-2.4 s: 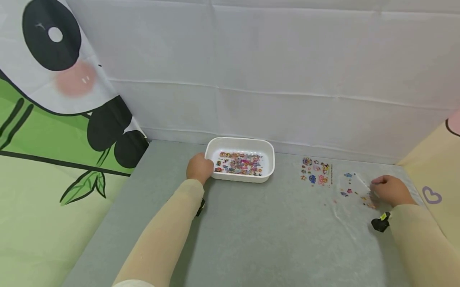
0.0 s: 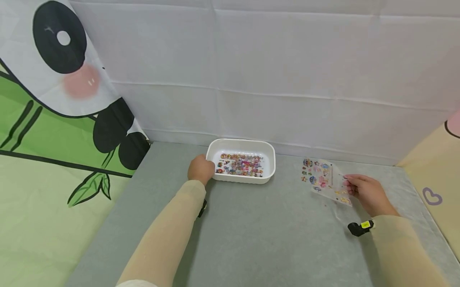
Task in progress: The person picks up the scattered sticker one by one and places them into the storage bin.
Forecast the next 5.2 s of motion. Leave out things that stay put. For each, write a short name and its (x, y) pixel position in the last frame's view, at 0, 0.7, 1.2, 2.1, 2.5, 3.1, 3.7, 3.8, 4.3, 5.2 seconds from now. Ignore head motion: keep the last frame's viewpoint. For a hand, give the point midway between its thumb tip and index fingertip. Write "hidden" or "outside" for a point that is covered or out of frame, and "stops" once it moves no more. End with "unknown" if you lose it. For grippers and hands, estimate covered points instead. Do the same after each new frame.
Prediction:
clear sticker sheet: (333, 184) (312, 178) (302, 167) (274, 159) (264, 159) (253, 159) (247, 163) (245, 163) (242, 164) (246, 162)
right hand: (336, 176) (316, 171) (305, 161) (279, 152) (271, 153) (258, 150) (251, 153) (250, 153) (249, 152) (259, 151)

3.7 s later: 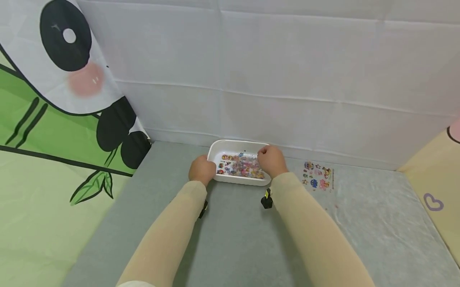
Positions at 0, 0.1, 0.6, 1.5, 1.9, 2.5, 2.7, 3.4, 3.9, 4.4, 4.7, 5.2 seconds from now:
right hand: (253, 155) (252, 155) (251, 154) (261, 152) (265, 153) (274, 160) (280, 162) (314, 163) (329, 163) (327, 166) (325, 166) (321, 165)

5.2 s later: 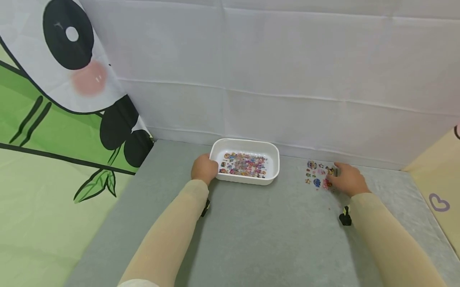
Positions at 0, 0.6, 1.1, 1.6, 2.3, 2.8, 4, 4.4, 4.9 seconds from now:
clear sticker sheet: (321, 175) (321, 176) (321, 176) (321, 177) (321, 176) (318, 183) (309, 177) (308, 175) (304, 168)
right hand: (324, 169) (324, 173) (323, 172) (322, 172) (323, 172) (324, 171) (317, 171) (316, 168) (312, 159)

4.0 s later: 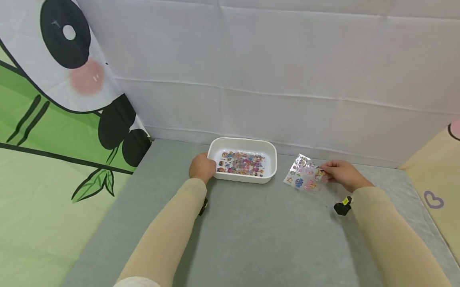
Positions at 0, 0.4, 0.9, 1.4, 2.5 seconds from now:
clear sticker sheet: (305, 175) (305, 172) (301, 165) (293, 160) hidden
right hand: (313, 169) (313, 166) (308, 157) (299, 154) unknown

